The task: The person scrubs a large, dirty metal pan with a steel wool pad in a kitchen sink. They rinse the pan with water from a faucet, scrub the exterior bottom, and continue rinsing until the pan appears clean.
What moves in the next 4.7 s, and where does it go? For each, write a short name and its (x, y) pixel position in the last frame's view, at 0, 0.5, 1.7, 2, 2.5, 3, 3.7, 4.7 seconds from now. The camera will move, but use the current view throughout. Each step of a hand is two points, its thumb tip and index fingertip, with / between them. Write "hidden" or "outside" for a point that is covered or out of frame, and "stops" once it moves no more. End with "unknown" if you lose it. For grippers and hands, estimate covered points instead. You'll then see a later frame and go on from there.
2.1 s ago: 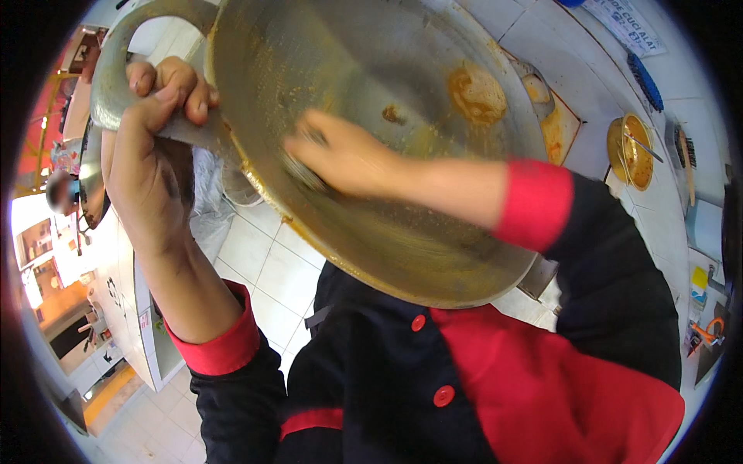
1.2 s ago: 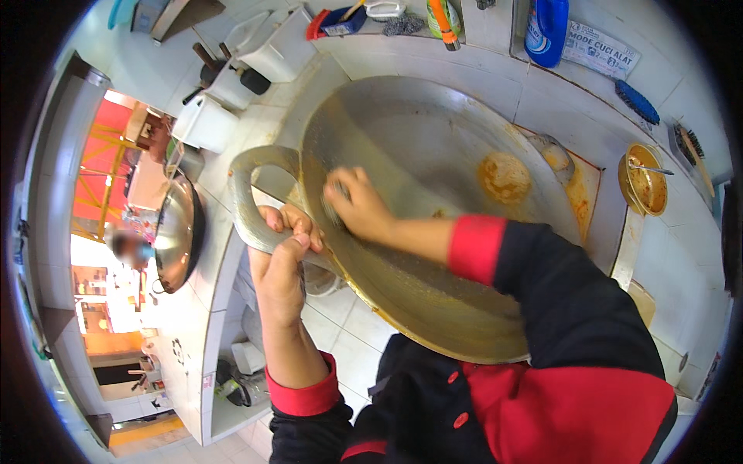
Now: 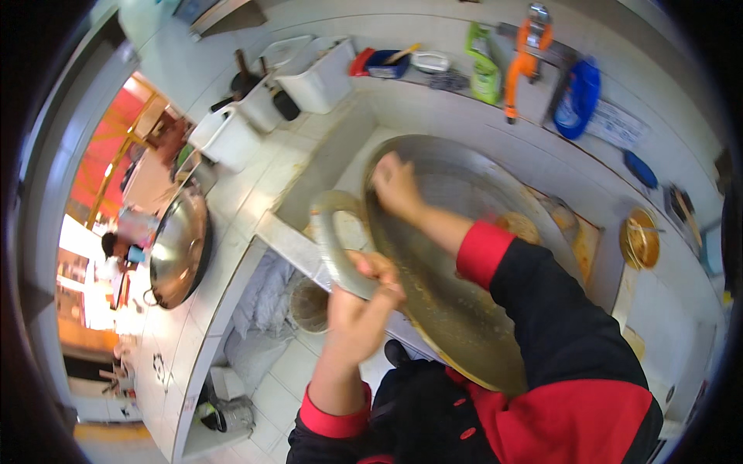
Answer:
large metal wok: (464, 261) (465, 254) (451, 248) (451, 248) (451, 248) (451, 248) (441, 239) (411, 246)
steel wool pad: (381, 176) (567, 319) (597, 356) (601, 361) (600, 352) (609, 354) (647, 285) (521, 277)
left hand: (392, 288)/(369, 270) (317, 212)/(309, 202) (290, 220)/(291, 204) (326, 297)/(324, 271) (337, 306)/(338, 285) (434, 361)/(428, 329) (374, 327)/(376, 320) (414, 341)/(409, 342)
right hand: (379, 173)/(382, 167) (573, 308)/(565, 306) (637, 249)/(637, 244) (621, 350)/(621, 355) (598, 346)/(598, 345) (612, 346)/(611, 349) (653, 292)/(651, 272) (529, 288)/(517, 278)

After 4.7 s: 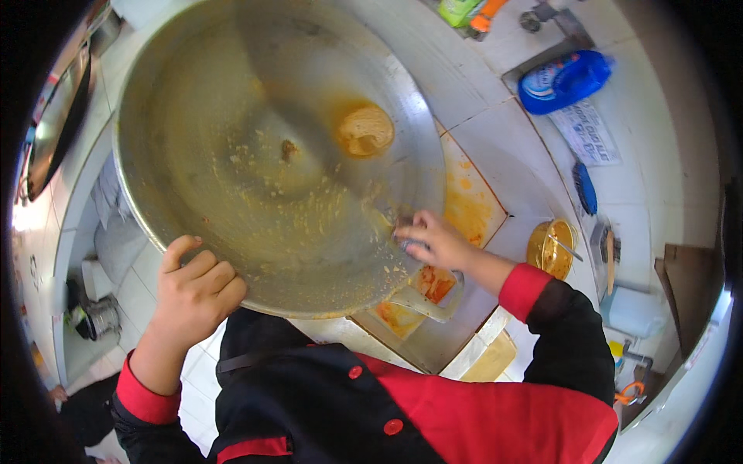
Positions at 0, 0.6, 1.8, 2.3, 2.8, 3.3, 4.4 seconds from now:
large metal wok: (282, 151) (276, 167) (299, 140) (309, 133) (310, 144) stops
steel wool pad: (407, 235) (422, 241) (443, 296) (476, 369) stops
left hand: (236, 290)/(228, 291) (249, 308)/(243, 298) (257, 298)/(248, 301) (269, 298)/(249, 287) (219, 232)/(234, 184) (455, 67)/(445, 77) (467, 40)/(481, 64)
right hand: (413, 252)/(401, 235) (430, 249)/(419, 234) (444, 307)/(452, 290) (508, 338)/(513, 335) unknown

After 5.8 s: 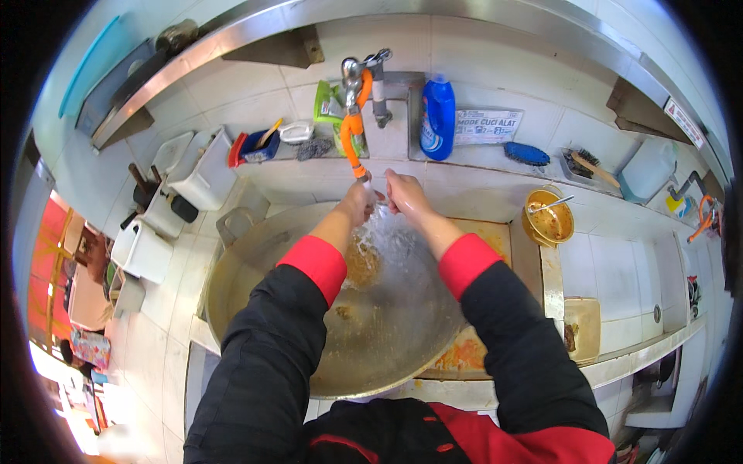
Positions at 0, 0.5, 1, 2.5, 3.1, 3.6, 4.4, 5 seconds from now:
orange flexible faucet hose: (349, 135) (357, 137) (352, 119) (374, 138) (371, 150) (350, 159) (332, 145) (333, 132)
left hand: (370, 176)/(378, 192) (226, 239)/(224, 239) (246, 418)/(249, 417) outside outside stops
right hand: (383, 181)/(380, 196) (371, 191)/(376, 184) (338, 141)/(345, 141) (400, 156)/(414, 153) (395, 167)/(411, 165) (370, 176)/(386, 180) (316, 161)/(321, 168) (320, 154)/(326, 157)

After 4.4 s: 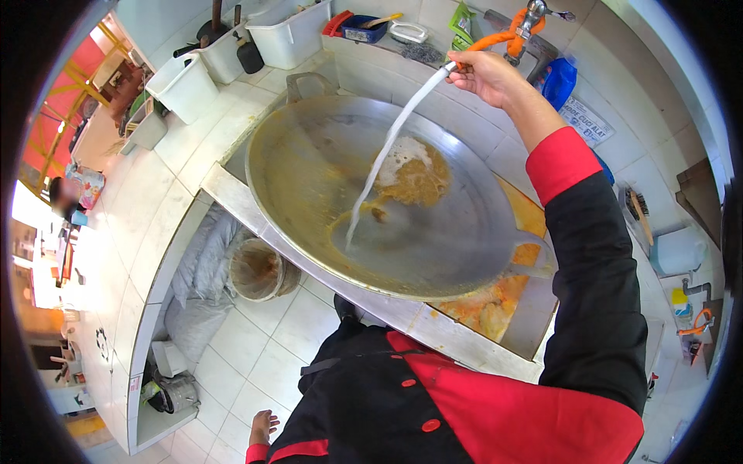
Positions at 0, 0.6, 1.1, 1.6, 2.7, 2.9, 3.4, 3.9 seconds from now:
steel wool pad: hidden hidden hidden hidden (572, 344) (614, 312) (424, 229) (387, 223)
orange flexible faucet hose: (488, 44) (482, 38) (497, 55) (497, 62) stops
left hand: (271, 412)/(271, 410) (274, 413)/(275, 411) (264, 395)/(264, 392) (254, 364)/(255, 362) (261, 351)/(261, 351) (269, 330)/(270, 330) (290, 264)/(282, 243) (334, 276)/(286, 239)
right hand: (449, 52)/(448, 61) (446, 51)/(448, 58) (469, 79)/(474, 87) (534, 136)/(535, 121) (574, 338)/(576, 336) (621, 313)/(623, 304) (432, 240)/(433, 222) (392, 229)/(384, 209)

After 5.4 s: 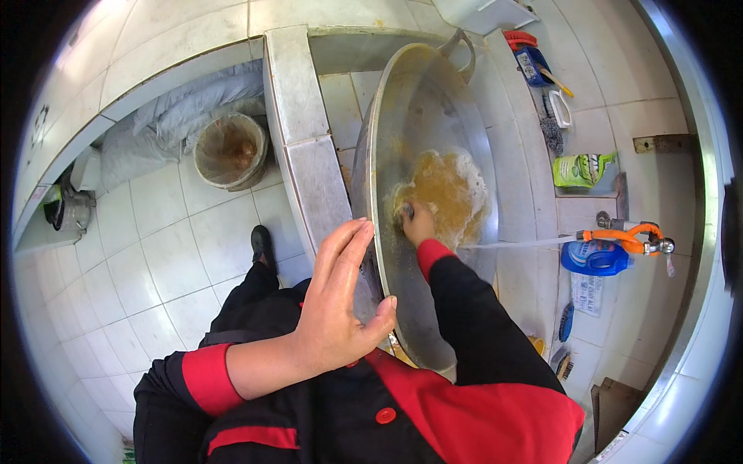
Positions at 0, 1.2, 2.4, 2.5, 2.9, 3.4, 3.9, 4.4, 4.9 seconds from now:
large metal wok: (430, 203) (419, 208) (440, 216) stops
steel wool pad: (405, 213) (402, 220) (413, 311) (453, 319) (447, 420) hidden hidden hidden hidden
left hand: (383, 300)/(371, 227) (371, 299)/(362, 231) (327, 262)/(326, 197) (301, 225)/(303, 161) (425, 176)/(447, 110) (546, 228)/(538, 226) (528, 189)/(529, 197) (545, 196)/(539, 207) (472, 165)/(478, 145)
right hand: (403, 211)/(407, 199) (396, 215)/(401, 205) (407, 313)/(405, 290) (449, 323)/(454, 300) (453, 419)/(459, 422) (545, 394)/(552, 391) (562, 262)/(558, 258) (532, 198)/(515, 191) (538, 311)/(535, 297)

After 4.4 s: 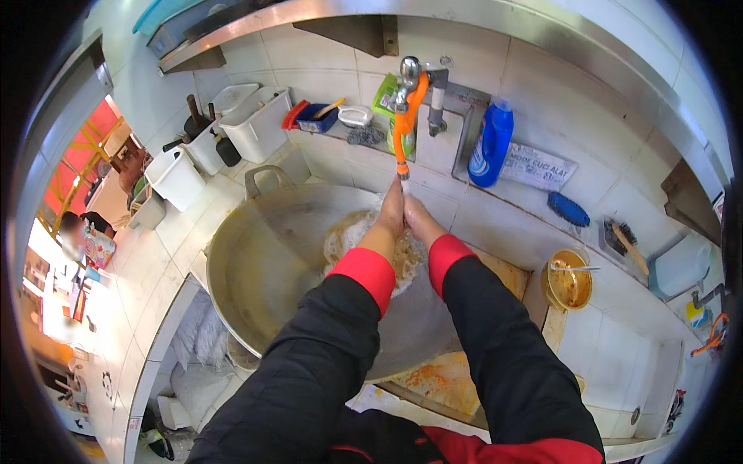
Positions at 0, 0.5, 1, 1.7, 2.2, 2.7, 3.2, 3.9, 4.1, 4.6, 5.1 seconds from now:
left hand: (408, 178)/(424, 186) (338, 229)/(331, 213) (327, 215)/(328, 201) (519, 401)/(515, 388) (536, 403)/(535, 394) (603, 406)/(601, 389) outside (505, 453)/(515, 432) outside (481, 455)/(483, 451) outside/(578, 459)
right hand: (408, 190)/(401, 199) (506, 248)/(497, 241) (530, 271)/(534, 258) (517, 226)/(519, 222) (549, 179)/(545, 180) (509, 222)/(513, 220) (557, 213)/(559, 210) (579, 136)/(575, 139) (589, 138)/(584, 139) (575, 142)/(572, 143) (539, 197)/(540, 193)

